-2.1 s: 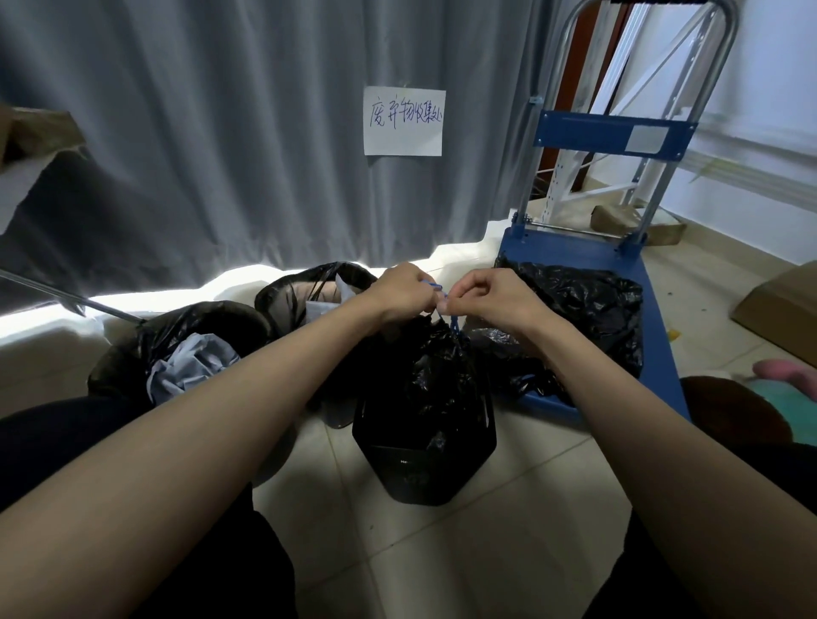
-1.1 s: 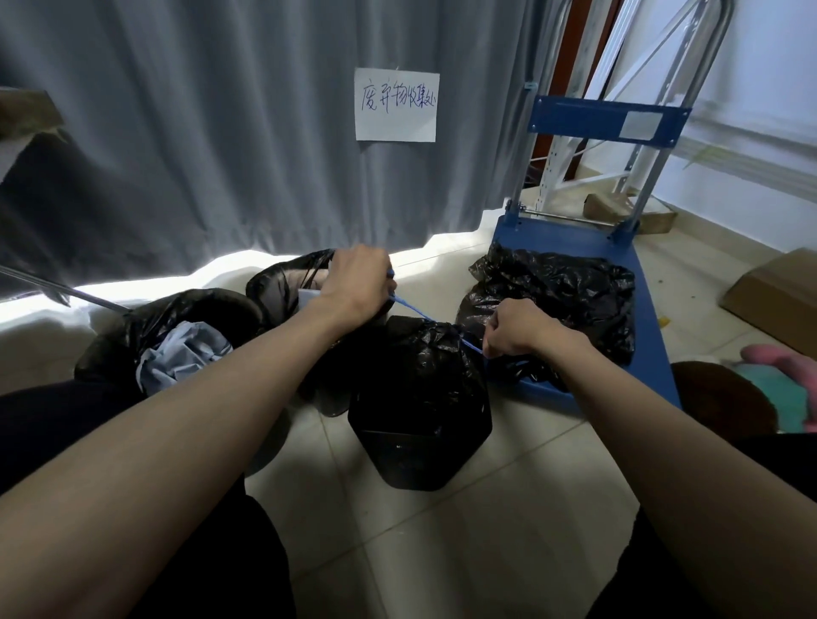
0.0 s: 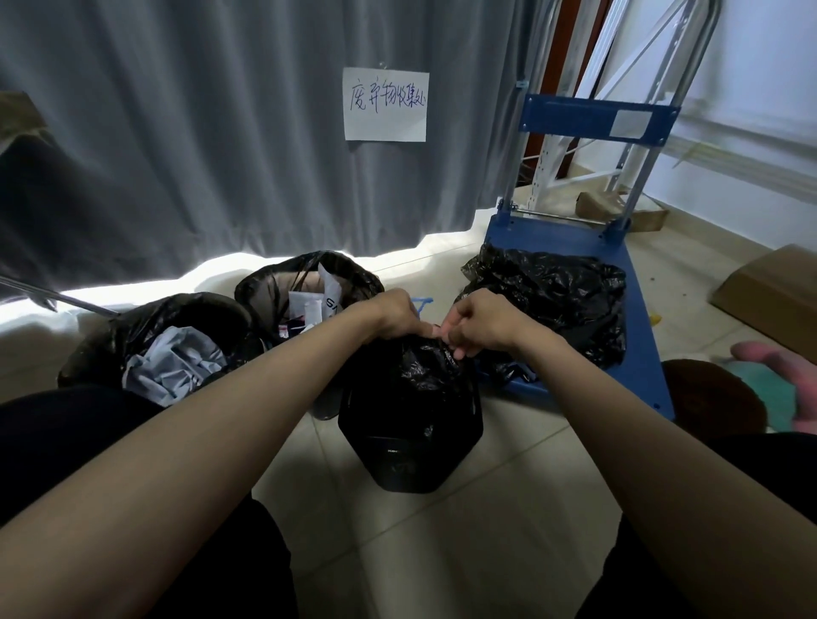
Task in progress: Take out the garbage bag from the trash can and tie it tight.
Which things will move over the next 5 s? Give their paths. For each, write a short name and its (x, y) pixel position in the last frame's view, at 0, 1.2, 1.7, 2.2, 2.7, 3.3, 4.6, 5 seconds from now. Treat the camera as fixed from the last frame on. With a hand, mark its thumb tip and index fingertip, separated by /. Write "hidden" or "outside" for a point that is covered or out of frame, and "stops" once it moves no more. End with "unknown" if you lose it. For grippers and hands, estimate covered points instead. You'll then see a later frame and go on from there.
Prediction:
left hand: (441, 329)/(415, 334) (433, 312)/(419, 309) (439, 320)/(422, 308) (403, 312)/(398, 300) (433, 304)/(434, 288) (436, 310)/(443, 296) (451, 303)/(444, 302) (455, 310)/(452, 301)
right hand: (457, 338)/(446, 341) (448, 301)/(439, 304) (444, 300)/(434, 299) (427, 331)/(419, 336) (435, 309)/(427, 307) (434, 298)/(429, 302) (453, 295)/(446, 300) (453, 303)/(446, 304)

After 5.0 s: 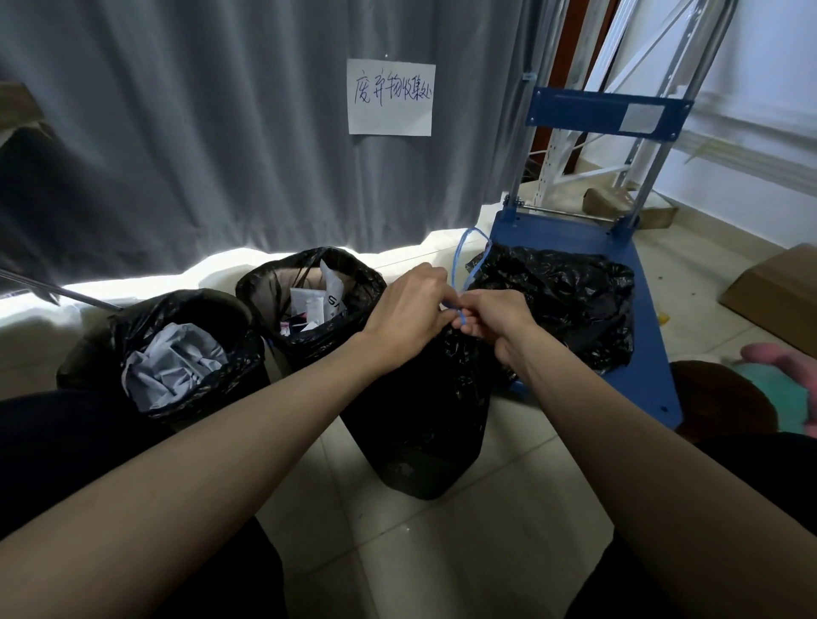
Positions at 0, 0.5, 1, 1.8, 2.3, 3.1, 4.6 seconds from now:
filled black garbage bag with blue drawstring: (434, 380) (427, 378) (422, 377) (423, 377) (423, 373) (422, 382) (415, 363)
left hand: (460, 310)/(456, 301) (455, 317)/(454, 316) (435, 317)/(444, 315) (439, 320)/(440, 323) (433, 309)/(434, 307) (424, 291)/(422, 299) (401, 295)/(409, 296)
right hand: (457, 303)/(450, 303) (466, 301)/(456, 282) (451, 315)/(444, 318) (437, 326)/(442, 318) (450, 314)/(450, 317) (463, 344)/(456, 350) (440, 331)/(447, 328)

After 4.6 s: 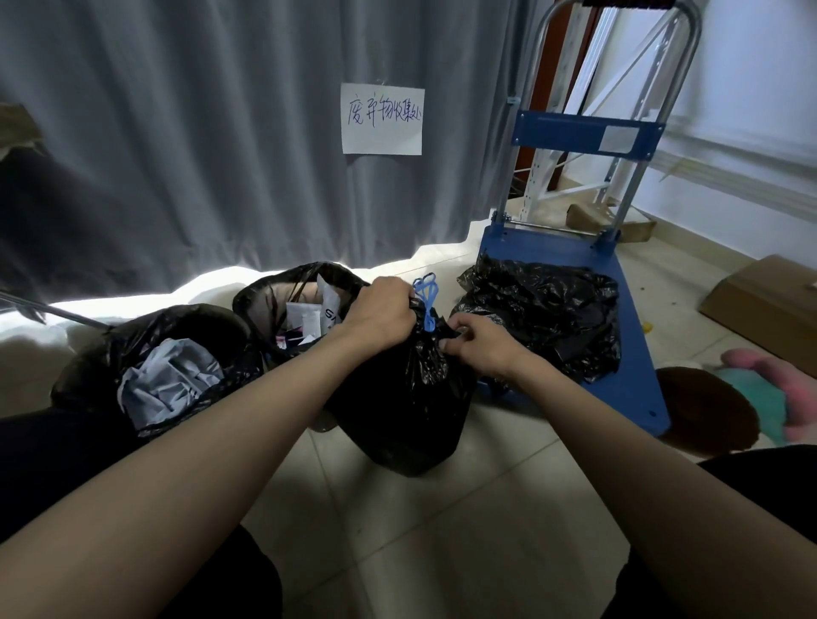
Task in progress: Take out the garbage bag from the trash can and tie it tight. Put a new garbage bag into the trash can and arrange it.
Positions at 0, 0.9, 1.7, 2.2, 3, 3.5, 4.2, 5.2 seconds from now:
filled black garbage bag with blue drawstring: (415, 373) (408, 296) (412, 218) (411, 217) (413, 285) (415, 277) stops
empty black garbage bag: (543, 316) (543, 316) (543, 316) (543, 316) (543, 316) (518, 255) (551, 237) hidden
left hand: (400, 307)/(407, 308) (377, 178)/(393, 179) (405, 114)/(414, 115) (411, 143)/(414, 135) (404, 263)/(392, 260) (472, 267)/(468, 253) (506, 248)/(507, 217) (434, 177)/(409, 120)
right hand: (437, 342)/(444, 339) (432, 218)/(448, 196) (429, 138)/(454, 124) (442, 174)/(446, 159) (424, 270)/(425, 253) (501, 267)/(505, 258) (552, 241)/(547, 230) (442, 136)/(444, 124)

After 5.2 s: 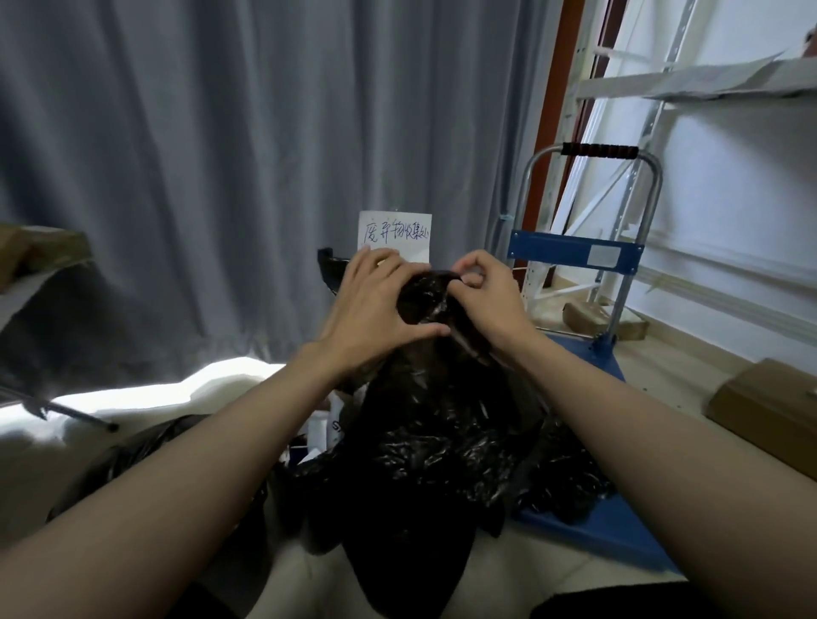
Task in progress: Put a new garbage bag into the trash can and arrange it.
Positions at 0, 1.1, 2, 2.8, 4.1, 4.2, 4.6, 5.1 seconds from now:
empty black garbage bag: (428, 402) (426, 443) (437, 554) (407, 516) (403, 463) (410, 481) (427, 477) (433, 485)
left hand: (446, 323)/(423, 271) (452, 377)/(422, 372) (389, 488)/(391, 481) (391, 426)/(387, 427) (363, 417)/(362, 397) (359, 437)/(365, 416) (377, 406)/(383, 397) (369, 407)/(386, 412)
right hand: (451, 285)/(454, 276) (444, 326)/(448, 331) (442, 465)/(450, 433) (410, 409)/(411, 445) (422, 416)/(409, 409) (427, 457)/(426, 454) (455, 422)/(474, 425) (489, 442)/(476, 448)

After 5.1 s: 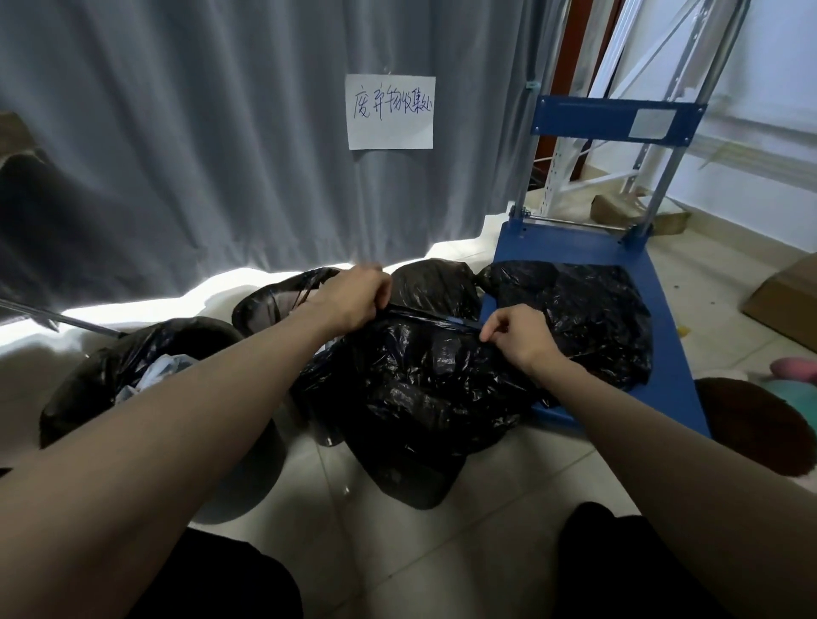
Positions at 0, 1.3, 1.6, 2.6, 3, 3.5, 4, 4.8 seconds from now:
empty black garbage bag: (431, 380) (436, 395) (428, 386) (436, 388) (453, 403) (432, 389) (442, 380) (434, 399)
left hand: (362, 302)/(380, 307) (371, 351)/(389, 319) (361, 345)/(381, 314) (389, 348)/(390, 335) (428, 443)/(428, 410) (399, 366)/(385, 372) (408, 405)/(415, 397) (393, 438)/(403, 423)
right hand: (497, 337)/(483, 343) (474, 346)/(490, 372) (480, 339)/(479, 339) (471, 357)/(492, 358) (512, 412)/(490, 407) (483, 447)/(464, 396) (436, 420)/(454, 422) (481, 463)/(490, 452)

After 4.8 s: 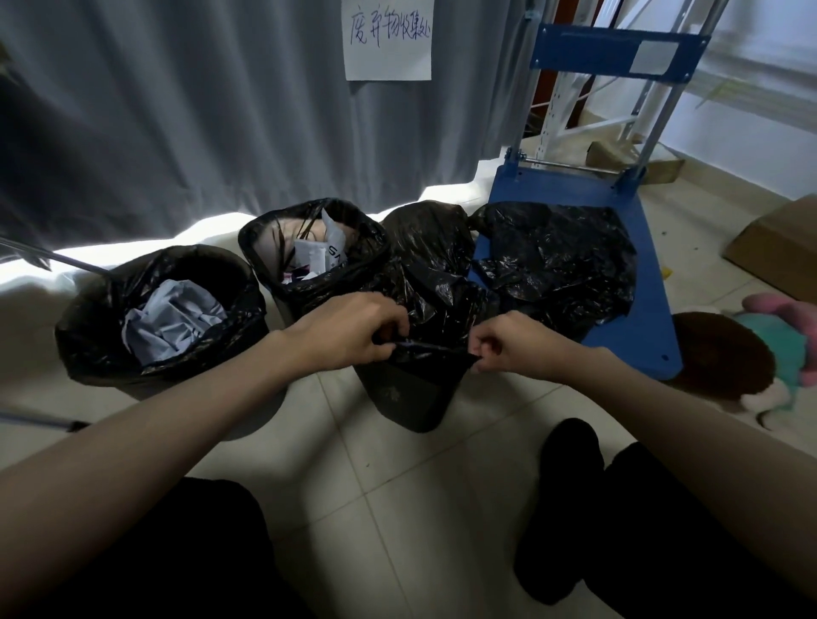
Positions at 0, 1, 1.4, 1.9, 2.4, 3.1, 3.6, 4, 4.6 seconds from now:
empty black garbage bag: (431, 313) (419, 319) (416, 325) (414, 322) (413, 322) (414, 322) (417, 332) (422, 331) (429, 340)
left hand: (394, 346)/(402, 333) (357, 366)/(362, 337) (351, 363)/(351, 331) (346, 347)/(346, 338) (349, 339)/(339, 340) (350, 370)/(325, 356) (371, 305)/(380, 283) (391, 282)/(397, 260) (408, 290)/(399, 259)
right hand: (473, 370)/(482, 360) (428, 387)/(434, 375) (482, 381)/(472, 379) (431, 390)/(443, 371) (438, 382)/(450, 369) (441, 387)/(456, 375) (454, 316)/(459, 314) (465, 310)/(465, 278) (483, 317)/(472, 288)

